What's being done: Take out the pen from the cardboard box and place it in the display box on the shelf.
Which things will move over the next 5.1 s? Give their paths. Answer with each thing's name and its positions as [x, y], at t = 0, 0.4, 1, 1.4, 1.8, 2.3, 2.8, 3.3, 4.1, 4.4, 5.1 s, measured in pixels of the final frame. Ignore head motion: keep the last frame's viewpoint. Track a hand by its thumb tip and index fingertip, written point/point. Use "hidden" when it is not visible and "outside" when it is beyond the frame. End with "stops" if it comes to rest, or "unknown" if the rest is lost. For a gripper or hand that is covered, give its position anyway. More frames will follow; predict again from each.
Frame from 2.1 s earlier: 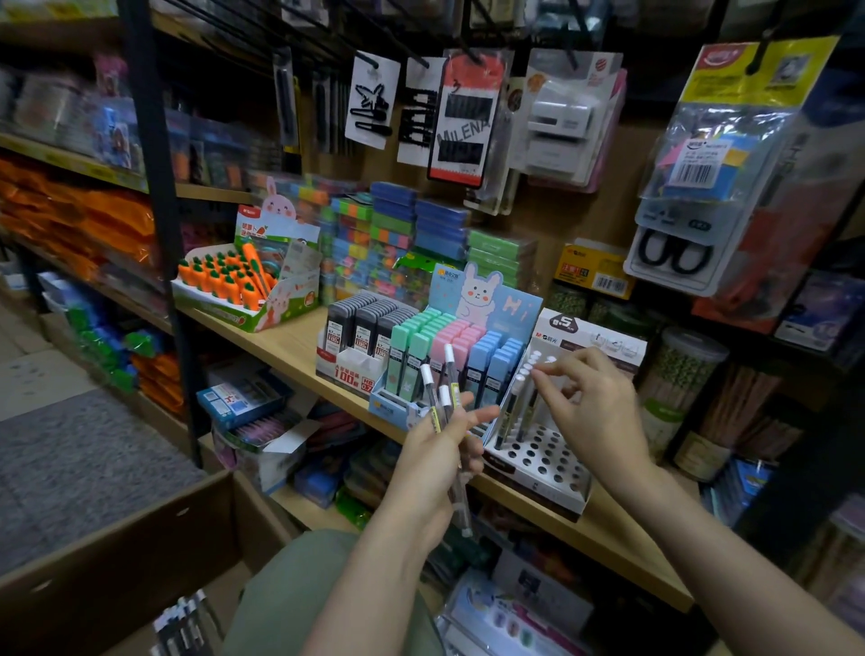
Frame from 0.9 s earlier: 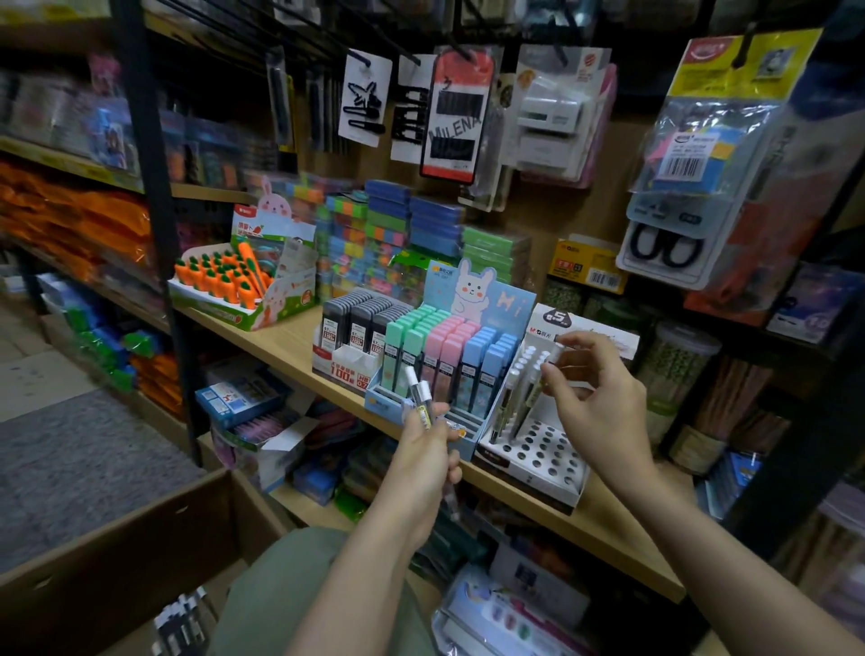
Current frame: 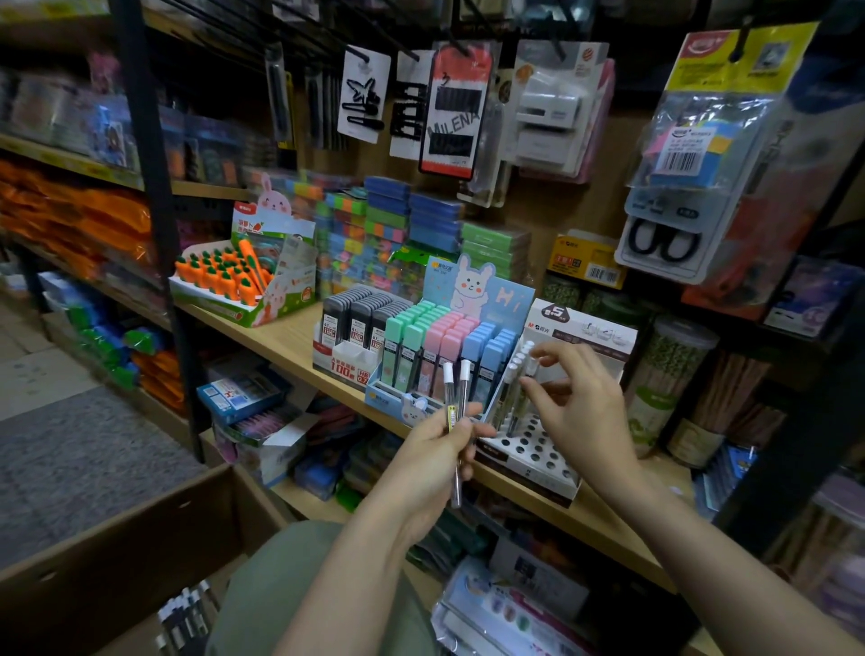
white-capped pen: [464, 403] [479, 405] [504, 396] [538, 387] [528, 399] [519, 404] hidden hidden hidden hidden hidden
white-capped pen: [451, 413] [465, 407] [471, 406] [441, 402] [443, 405] [457, 401] [502, 400] [571, 377] [552, 375] [548, 386] hidden
left hand: [469, 419]/[487, 405] [486, 424]/[502, 412] [492, 427]/[505, 411] [450, 401]/[463, 417] [451, 413]/[465, 404] [468, 425]/[466, 400] [511, 431]/[508, 403] [514, 440]/[474, 402] [517, 439]/[483, 399] [518, 439]/[484, 401] [392, 417]/[387, 395]
right hand: [521, 380]/[527, 356] [527, 365]/[528, 339] [504, 383]/[505, 357] [544, 364]/[552, 336] [533, 378]/[539, 351] [513, 394]/[519, 370] [500, 388]/[502, 349] [574, 359]/[584, 334] [565, 338]/[564, 324] [556, 353]/[560, 352] [417, 375]/[417, 364]

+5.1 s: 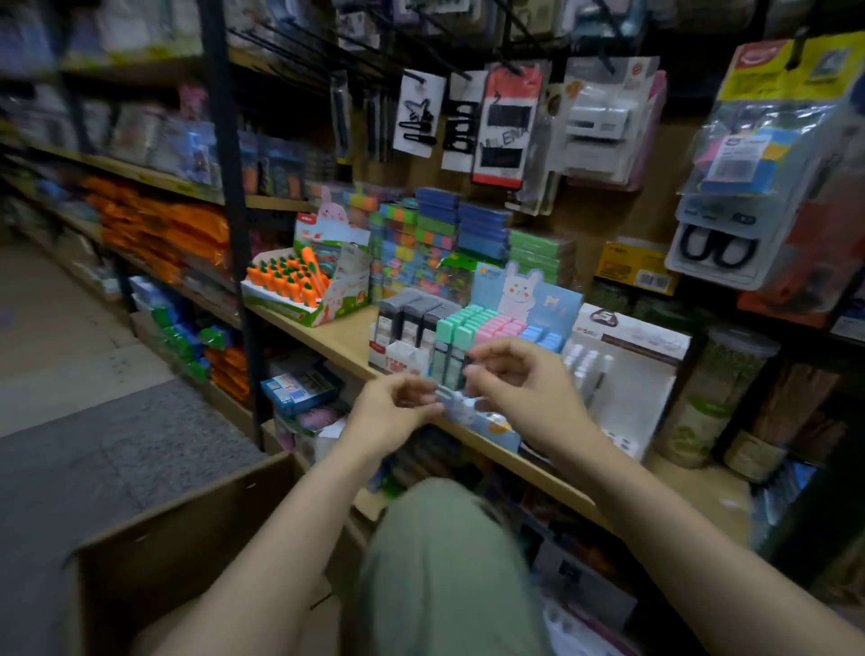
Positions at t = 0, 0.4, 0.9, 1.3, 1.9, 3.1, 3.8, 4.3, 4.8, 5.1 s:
white-capped pen: hidden hidden hidden hidden [276, 572] [423, 354] [612, 320] [631, 355] [602, 381] [600, 378]
white-capped pen: hidden hidden hidden hidden hidden [375, 397] [554, 392] [536, 399] stops
white-capped pen: hidden hidden hidden hidden hidden [350, 414] [529, 413] [519, 395] [513, 423] [504, 421]
white-capped pen: hidden hidden hidden hidden hidden [344, 370] [529, 367] [514, 378] [504, 381] [494, 381]
left hand: [441, 411]/[437, 391] [239, 552]/[241, 549] [241, 626]/[226, 631] [257, 596]/[235, 599] [243, 606]/[248, 600] [373, 364]/[388, 375] [566, 357]/[578, 364] [542, 367]/[558, 377] [539, 391]/[555, 393] [540, 390]/[545, 383]
right hand: [467, 371]/[468, 361] [264, 509]/[264, 511] [284, 578]/[286, 579] [265, 586]/[280, 571] [261, 596]/[272, 593] [396, 374]/[437, 301] [571, 350]/[637, 270] [639, 331]/[663, 310] [605, 363]/[621, 348] [613, 343]/[614, 343]

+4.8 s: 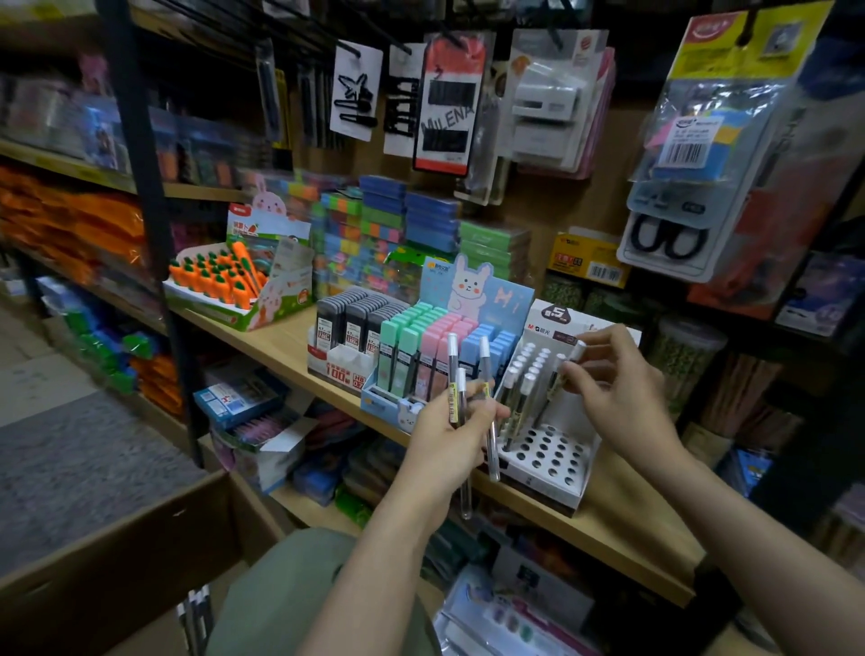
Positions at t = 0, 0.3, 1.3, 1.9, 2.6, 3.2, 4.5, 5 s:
white-capped pen: [489, 406] [488, 402] [556, 372] [553, 383] [542, 403] hidden hidden hidden
white-capped pen: [464, 436] [454, 433] [470, 441] [466, 434] [476, 419] [506, 398] [531, 409] hidden
white-capped pen: [453, 388] [442, 389] [453, 396] [457, 396] [467, 405] [488, 397] [476, 398] [512, 400]
left hand: [491, 398]/[509, 400] [492, 398]/[497, 389] [480, 386]/[484, 392] [477, 407]/[481, 382] [487, 412]/[494, 395] [502, 406]/[523, 391] [477, 408]/[499, 400] [506, 418]/[515, 414]
right hand: [561, 363]/[577, 346] [568, 341]/[570, 342] [564, 344]/[574, 318] [563, 357]/[575, 340] [548, 374]/[557, 368] [499, 374]/[517, 344] [539, 383]/[545, 370] [513, 384]/[520, 341]

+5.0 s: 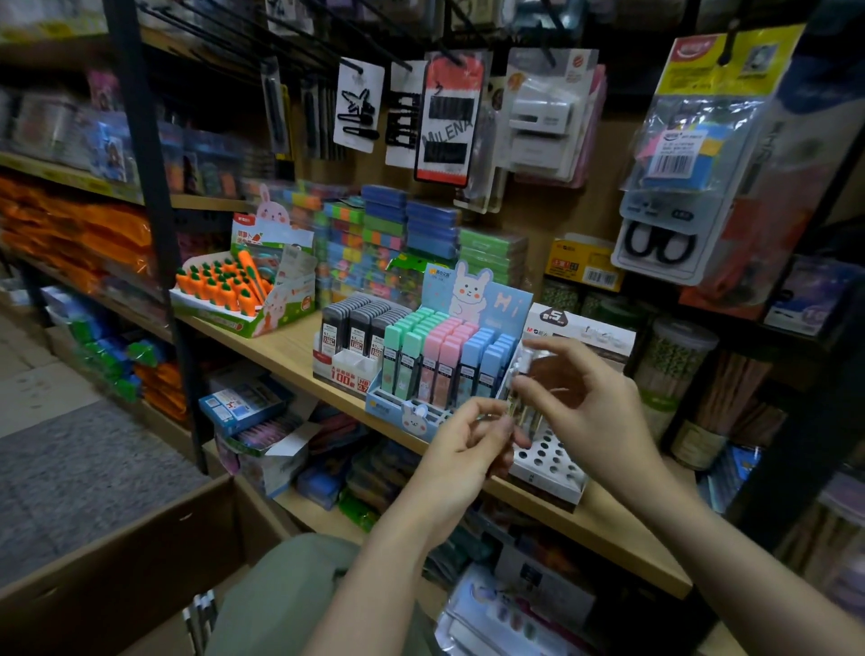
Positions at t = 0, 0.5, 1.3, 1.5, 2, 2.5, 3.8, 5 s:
white-capped pen: [514, 399] [554, 396] [536, 402] [538, 408] hidden hidden hidden hidden
white-capped pen: hidden hidden hidden hidden hidden hidden [226, 623] [215, 552]
white-capped pen: hidden hidden hidden hidden hidden hidden [226, 595] [183, 501]
white-capped pen: hidden hidden hidden hidden hidden hidden [203, 620] [155, 514]
left hand: [508, 417]/[516, 413] [523, 445]/[484, 405] [530, 454]/[483, 411] [531, 455]/[483, 414] [364, 424]/[365, 407] [173, 634]/[167, 631] [207, 618]/[195, 612] [189, 510]/[197, 506]
right hand: [515, 384]/[520, 343] [563, 385]/[565, 356] [541, 388]/[543, 358] [540, 399]/[542, 364] [357, 395]/[359, 381] [227, 587]/[228, 586] [217, 616]/[220, 618] [208, 526]/[199, 521]

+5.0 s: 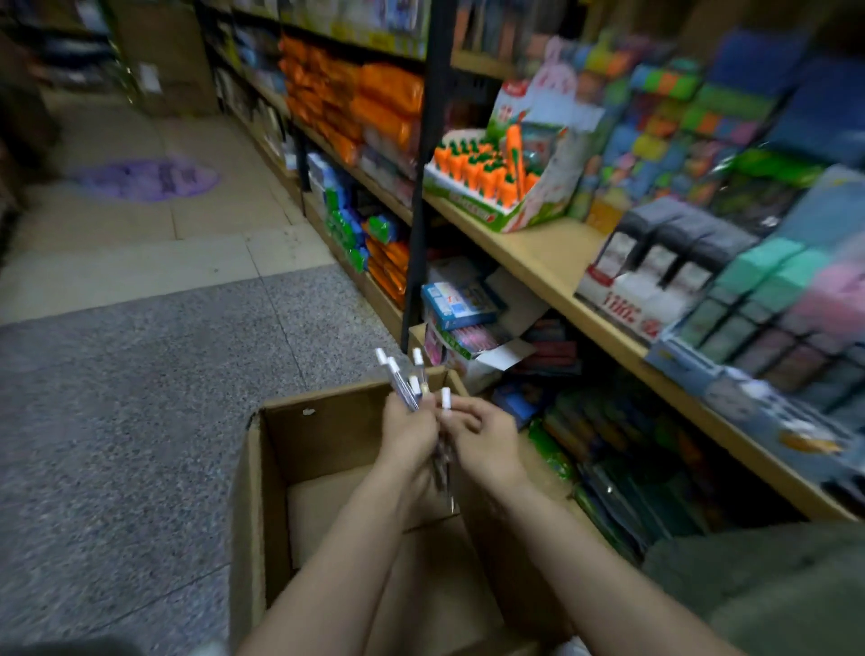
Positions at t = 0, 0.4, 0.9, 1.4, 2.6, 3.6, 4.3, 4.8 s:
white-capped pen: [449, 446] [765, 313] outside outside outside hidden hidden hidden
white-capped pen: [424, 385] [687, 277] [803, 353] outside outside outside outside outside
white-capped pen: [426, 426] [649, 348] [767, 421] outside outside outside outside outside
white-capped pen: [408, 394] [649, 268] [757, 351] outside outside outside outside outside
white-capped pen: [401, 388] [640, 256] outside [863, 410] outside outside outside outside
left hand: [430, 396]/[435, 394] [678, 276]/[713, 296] outside outside outside outside outside outside
right hand: [446, 419]/[439, 411] [792, 239]/[803, 227] outside outside outside outside outside outside

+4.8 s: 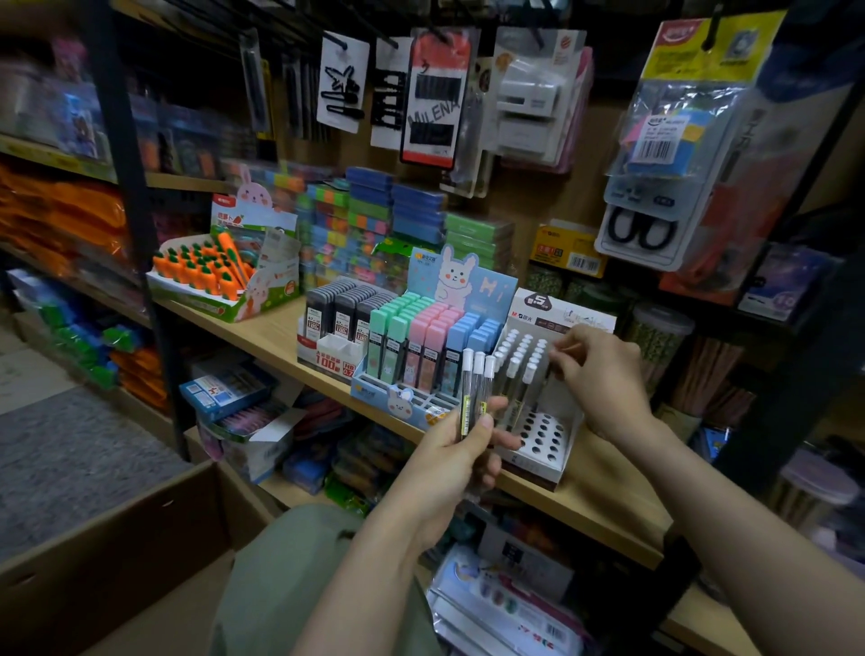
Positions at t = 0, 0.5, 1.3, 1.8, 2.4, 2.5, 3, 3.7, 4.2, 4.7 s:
white-capped pen: [482, 403] [504, 401] [556, 370] [545, 379] hidden hidden hidden hidden hidden hidden
white-capped pen: [474, 399] [495, 399] [463, 404] [475, 405] [490, 398] [498, 397] [563, 378] [539, 393] [544, 389] hidden
white-capped pen: [465, 403] [483, 404] [458, 401] [464, 407] [473, 399] [479, 402] [451, 397] [464, 401] [475, 395] [552, 374]
left hand: [492, 416]/[511, 402] [511, 418]/[532, 422] [477, 402]/[488, 389] [482, 417]/[495, 399] [495, 418]/[507, 404] [500, 422]/[505, 400] [461, 402]/[481, 396] [471, 423]/[476, 398] [479, 419]/[478, 402] [505, 428]/[480, 392]
right hand: [553, 347]/[551, 346] [509, 375]/[508, 351] [564, 344]/[566, 321] [555, 349]/[556, 325] [529, 358]/[532, 333] [506, 366]/[512, 333] [571, 345]/[585, 330] [544, 363]/[553, 353] [562, 352]/[562, 339] [557, 354]/[567, 320]

